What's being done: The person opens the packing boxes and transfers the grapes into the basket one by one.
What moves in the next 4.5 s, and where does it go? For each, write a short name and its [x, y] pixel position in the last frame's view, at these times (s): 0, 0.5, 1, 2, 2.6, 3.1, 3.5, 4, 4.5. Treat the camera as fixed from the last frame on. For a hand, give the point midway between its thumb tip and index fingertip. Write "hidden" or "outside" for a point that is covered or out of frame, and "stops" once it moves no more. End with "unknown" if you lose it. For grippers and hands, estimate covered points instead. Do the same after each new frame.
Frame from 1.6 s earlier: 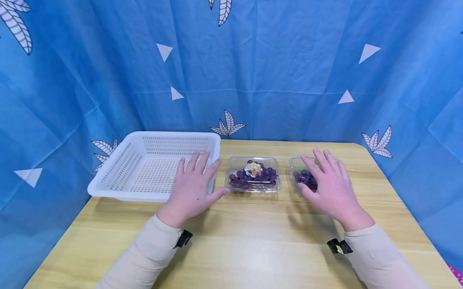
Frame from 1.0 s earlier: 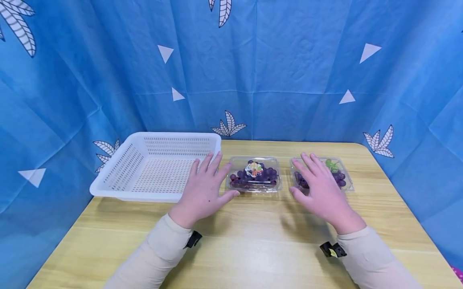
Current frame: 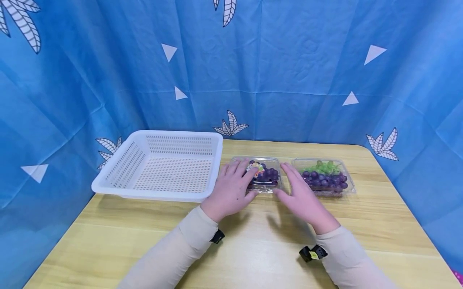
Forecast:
left hand: [255, 180] [261, 178] [263, 178] [266, 177] stops

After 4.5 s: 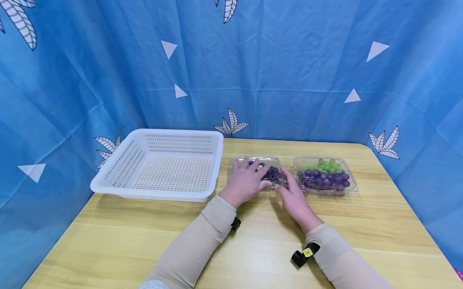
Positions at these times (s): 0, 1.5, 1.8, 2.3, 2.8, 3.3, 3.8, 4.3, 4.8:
left hand: [268, 174] [267, 178] [266, 178] [264, 176] [258, 173] [255, 175] [252, 174] [254, 176] [252, 170]

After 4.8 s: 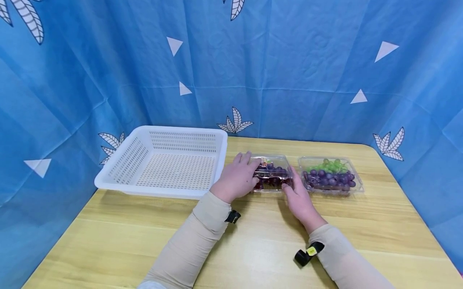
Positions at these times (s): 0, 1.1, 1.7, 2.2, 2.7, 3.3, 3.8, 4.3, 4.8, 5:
left hand: [257, 169] [250, 148] [255, 154] [260, 162] [262, 167] [263, 171] stops

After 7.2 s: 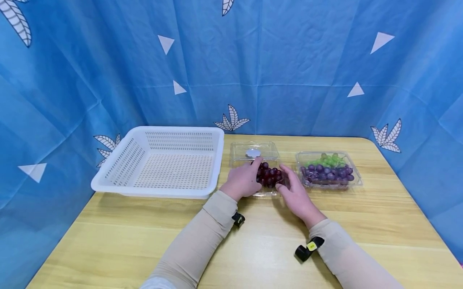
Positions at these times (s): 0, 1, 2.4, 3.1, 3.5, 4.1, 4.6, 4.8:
bunch of dark red grapes: [263, 174] [264, 167] [258, 156] [218, 136] [192, 136] [187, 153] [191, 157] [193, 147]
left hand: [259, 171] [259, 160] [250, 148] [209, 129] [180, 128] [179, 144] [180, 144] [184, 136]

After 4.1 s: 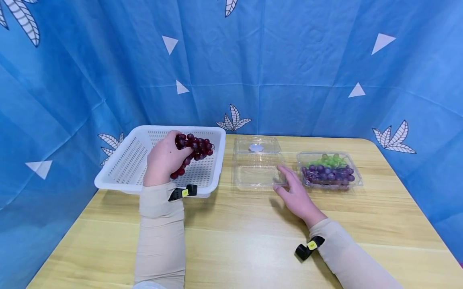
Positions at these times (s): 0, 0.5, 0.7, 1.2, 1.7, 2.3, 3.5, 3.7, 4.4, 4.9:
bunch of dark red grapes: [189, 151] [193, 155] [195, 145] [196, 156] [196, 163] [197, 170] stops
left hand: [181, 142] [183, 143] [186, 134] [191, 145] [195, 152] [194, 162] [239, 161] [256, 159] [304, 167] [334, 175]
right hand: [273, 175] [271, 178] [272, 179] [270, 180] [269, 180] [270, 179] [272, 172] [276, 168] [338, 151] [352, 162]

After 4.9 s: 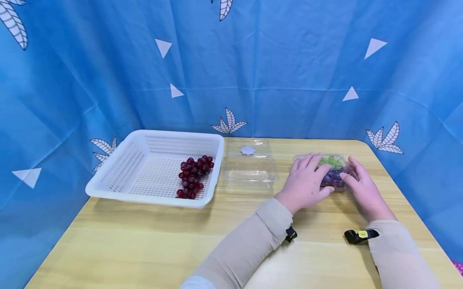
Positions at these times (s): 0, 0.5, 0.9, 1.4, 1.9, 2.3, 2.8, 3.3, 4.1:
clear clamshell box of green and purple grapes: [323, 173] [314, 173] [313, 173] [312, 174] [312, 175] stops
left hand: [331, 177] [324, 176] [323, 179] [318, 178] stops
right hand: [347, 164] [331, 173] [330, 174] stops

